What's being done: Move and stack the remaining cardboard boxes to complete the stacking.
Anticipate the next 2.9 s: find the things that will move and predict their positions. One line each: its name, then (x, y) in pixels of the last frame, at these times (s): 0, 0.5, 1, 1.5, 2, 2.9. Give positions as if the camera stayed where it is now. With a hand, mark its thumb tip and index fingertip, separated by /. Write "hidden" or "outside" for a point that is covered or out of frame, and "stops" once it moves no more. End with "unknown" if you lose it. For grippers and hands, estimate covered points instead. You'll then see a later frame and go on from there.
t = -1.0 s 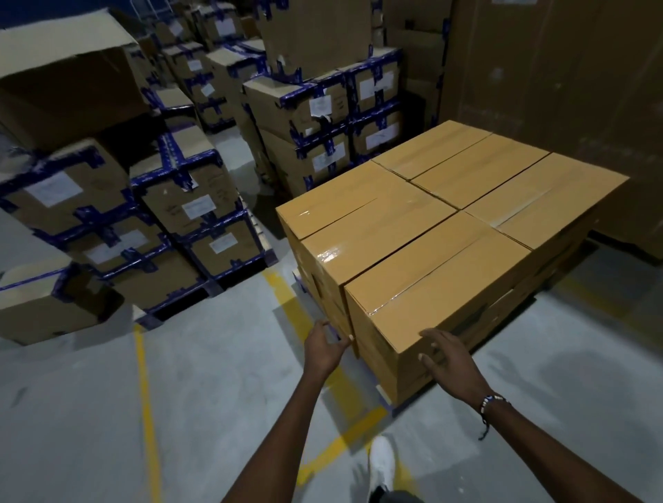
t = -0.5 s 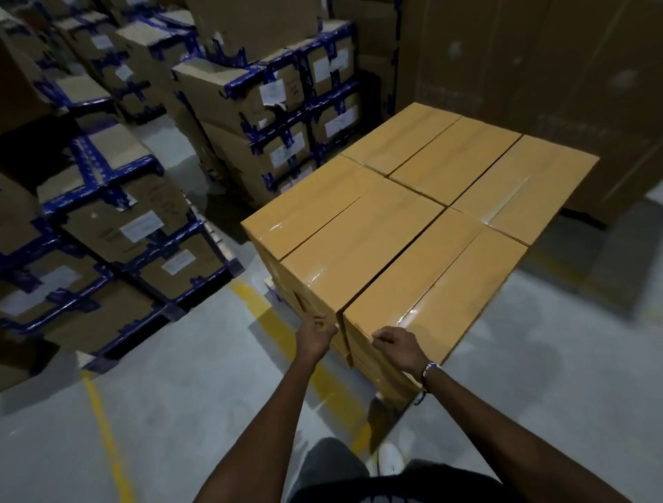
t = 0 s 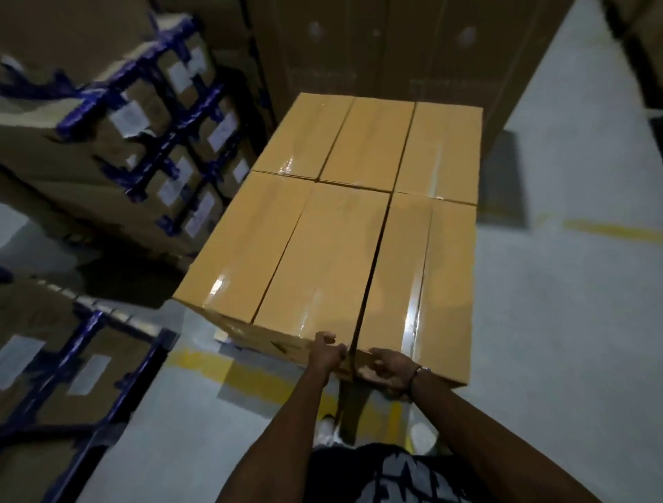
left hand: (345, 349)/(335, 340) (345, 352)/(342, 344) (333, 346)/(331, 343) (271, 329)/(259, 332) (244, 318)/(234, 316) (257, 305)/(253, 307)
right hand: (369, 356)/(364, 364) (367, 350)/(359, 356) (352, 344)/(346, 346) (304, 327)/(300, 342) (262, 321)/(257, 332) (278, 319)/(269, 330)

